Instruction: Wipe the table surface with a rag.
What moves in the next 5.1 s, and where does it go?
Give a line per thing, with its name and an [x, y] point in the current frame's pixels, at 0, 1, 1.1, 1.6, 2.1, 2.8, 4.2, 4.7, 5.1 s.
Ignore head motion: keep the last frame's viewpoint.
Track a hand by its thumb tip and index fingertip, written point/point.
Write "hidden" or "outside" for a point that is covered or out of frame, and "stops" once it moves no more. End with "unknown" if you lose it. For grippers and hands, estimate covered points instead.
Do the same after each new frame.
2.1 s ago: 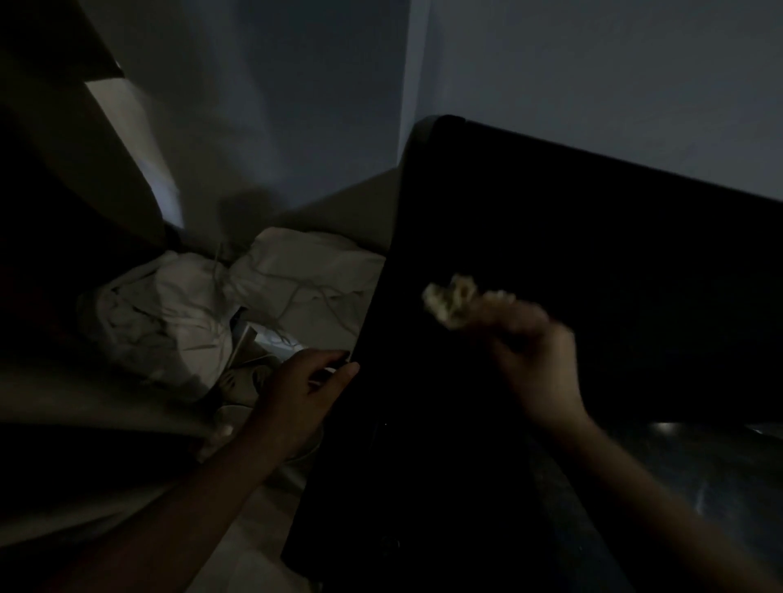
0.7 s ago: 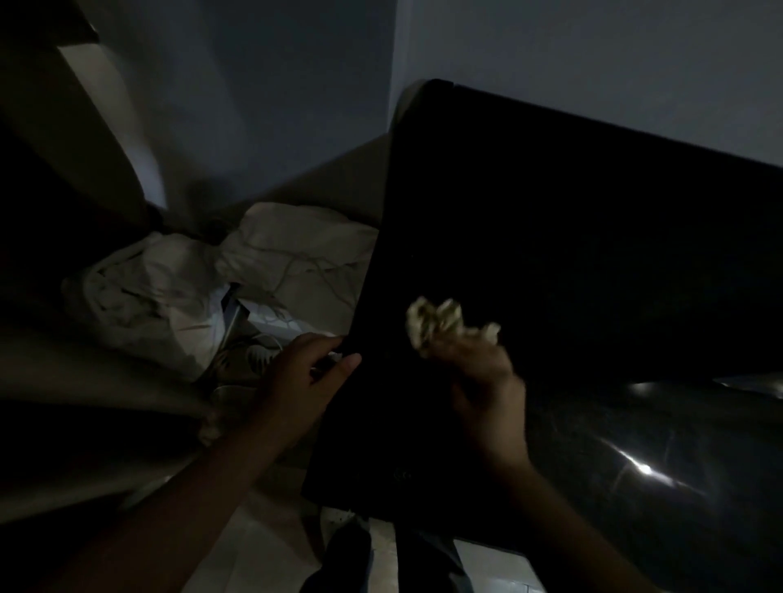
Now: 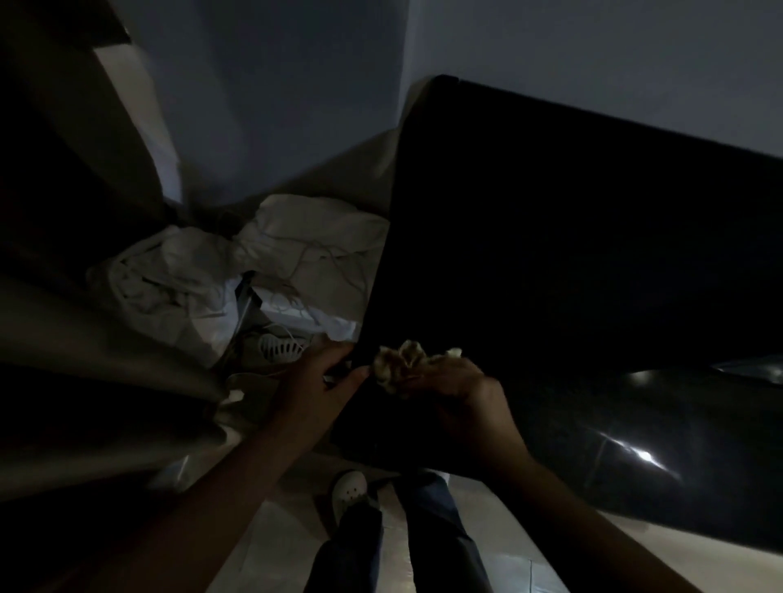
green checkered rag: [407, 366] [480, 339] [448, 389] [485, 418] [463, 441] [392, 524] [451, 58] [433, 92] [415, 169]
left hand: [375, 365]/[370, 344] [365, 376]/[366, 359] [364, 375]/[365, 358] [368, 376]/[370, 361] [367, 373]/[365, 356] [289, 425]/[287, 406] [359, 170]/[351, 168] [355, 190]/[351, 182] [340, 212]/[334, 207]
right hand: [413, 394]/[399, 383] [476, 382]/[467, 350] [446, 431]/[430, 409] [478, 463]/[471, 433] [449, 486]/[451, 459] [400, 561]/[393, 535] [463, 70]/[464, 55] [437, 115]/[428, 101] [416, 195]/[399, 186]

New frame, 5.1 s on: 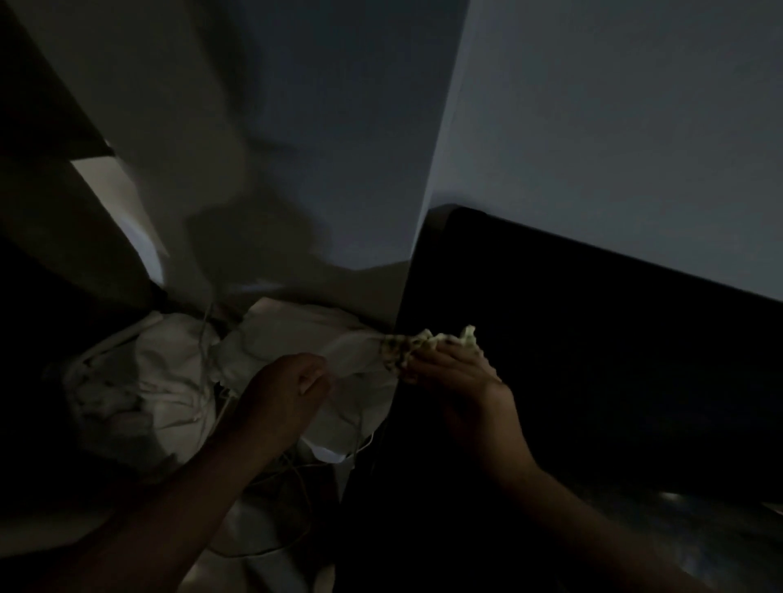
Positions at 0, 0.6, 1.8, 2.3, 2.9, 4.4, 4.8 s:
green checkered rag: [428, 347] [441, 350] [411, 500] outside outside hidden hidden
left hand: [328, 378]/[323, 364] [296, 427]/[296, 405] outside/[220, 591] outside outside unknown
right hand: [428, 386]/[406, 366] [418, 389]/[395, 364] [396, 554]/[386, 500] outside outside unknown

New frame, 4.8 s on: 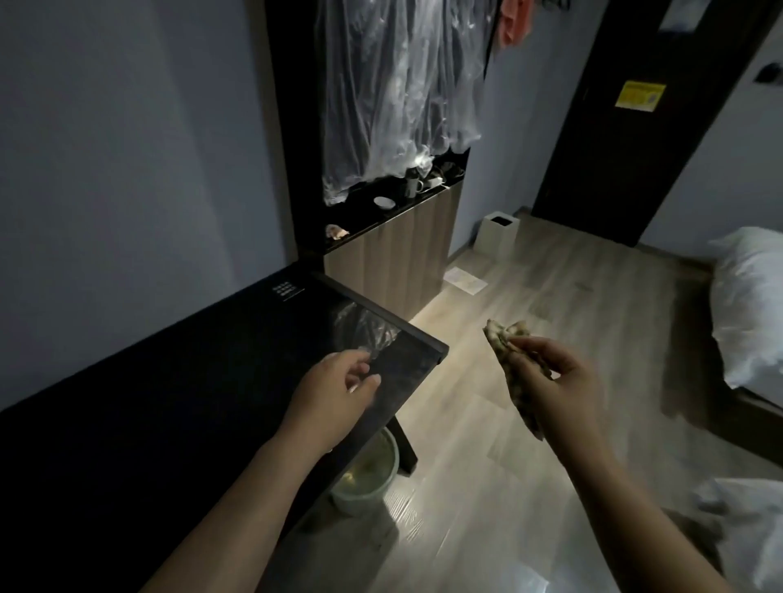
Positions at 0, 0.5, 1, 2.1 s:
green checkered rag: [513, 364] [563, 285] [520, 238] [390, 208]
left hand: [374, 372]/[371, 349] [470, 297]/[462, 285] [449, 268]/[437, 262] [401, 233]/[389, 235]
right hand: [508, 351]/[507, 343] [561, 280]/[558, 272] [519, 238]/[515, 232] [396, 211]/[386, 208]

